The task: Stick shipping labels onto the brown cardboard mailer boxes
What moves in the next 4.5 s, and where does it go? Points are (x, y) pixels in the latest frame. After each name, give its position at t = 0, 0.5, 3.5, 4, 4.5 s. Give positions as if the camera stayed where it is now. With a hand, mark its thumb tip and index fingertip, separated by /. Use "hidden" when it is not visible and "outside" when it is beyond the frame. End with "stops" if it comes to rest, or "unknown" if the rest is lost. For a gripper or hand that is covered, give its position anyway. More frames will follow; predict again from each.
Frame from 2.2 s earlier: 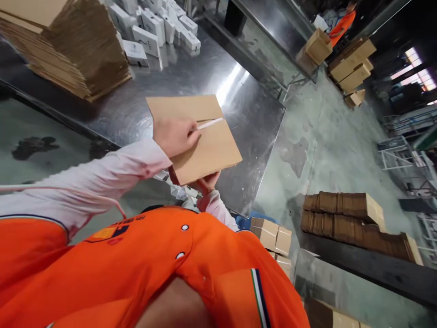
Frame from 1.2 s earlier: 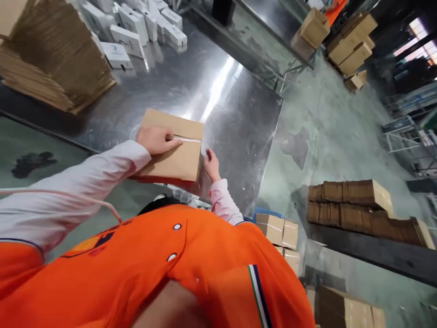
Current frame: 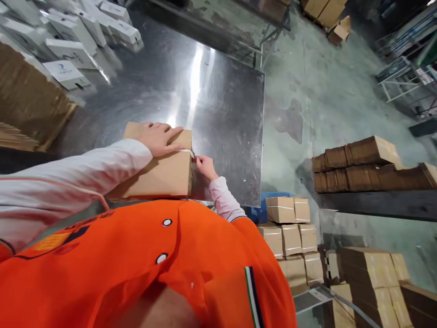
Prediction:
stack of flat brown cardboard mailers: (157, 164) (157, 164) hidden (109, 159) (109, 159)
flat brown cardboard mailer: (157, 160) (156, 161) (159, 162) (156, 156) (153, 150)
left hand: (182, 144)/(181, 129) (129, 105)/(134, 104) (178, 134)/(168, 128) unknown

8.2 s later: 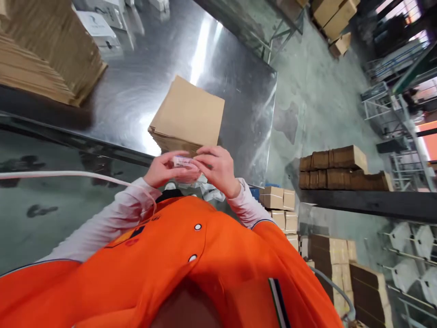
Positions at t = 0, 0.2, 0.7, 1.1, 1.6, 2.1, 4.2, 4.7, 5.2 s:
flat brown cardboard mailer: (189, 114) (189, 114) (189, 114) (189, 114) (189, 114) (205, 123) (239, 141) (239, 141) hidden
flat brown cardboard mailer: hidden hidden hidden hidden hidden hidden (183, 118) (203, 121) (228, 135)
strip of white shipping labels: (184, 164) (195, 149) (191, 135) (189, 141) (159, 106) (171, 106) (174, 152) (180, 109) (175, 110)
white shipping label: hidden (202, 135) (198, 107) (199, 112) (196, 118) (197, 111) (244, 136) (244, 136) hidden
white shipping label: hidden hidden hidden hidden (152, 80) (169, 84) (198, 115) (199, 109) (229, 129)
right hand: (188, 160)/(186, 164) (199, 124)/(202, 124) (199, 92)/(205, 97) (192, 95)/(201, 84) (180, 119)/(178, 104) (210, 140)/(218, 135) (191, 93)/(198, 82) (205, 128)/(216, 126) unknown

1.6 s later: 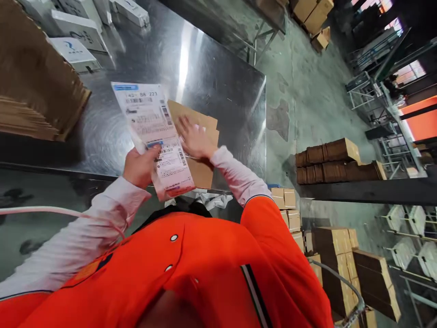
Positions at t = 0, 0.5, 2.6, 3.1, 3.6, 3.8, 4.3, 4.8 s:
flat brown cardboard mailer: (192, 143) (202, 148) (237, 154) (237, 154) hidden hidden hidden hidden
flat brown cardboard mailer: hidden hidden (178, 139) (198, 139) (225, 151) (238, 157) stops
strip of white shipping labels: (154, 139) (165, 135) (175, 181) (174, 133) (172, 142) (183, 166) (188, 164) (179, 189)
white shipping label: (191, 137) (191, 131) (241, 149) (241, 149) hidden hidden hidden hidden
white shipping label: (142, 108) (160, 109) (191, 131) (192, 125) (225, 143) (242, 152) stops
left hand: (164, 148)/(161, 146) (166, 150)/(162, 141) (173, 194)/(168, 196) (168, 130)/(170, 126) (184, 172)/(178, 160) (191, 179)/(185, 172) (193, 157)/(185, 162) (191, 174)/(185, 174)
right hand: (176, 144)/(171, 128) (209, 161)/(216, 152) (183, 114)/(189, 101) (202, 149)/(212, 142) unknown

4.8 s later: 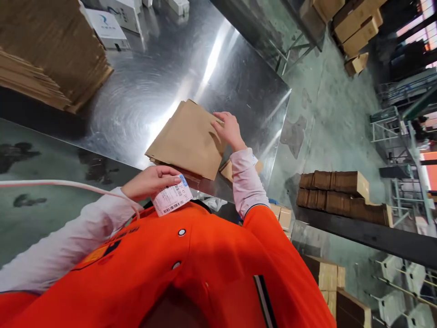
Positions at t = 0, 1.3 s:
flat brown cardboard mailer: (188, 139) (213, 136)
strip of white shipping labels: (171, 195) (155, 202)
left hand: (187, 181)/(182, 178) (161, 203)/(156, 199)
right hand: (207, 124)/(209, 120) (198, 158)/(195, 166)

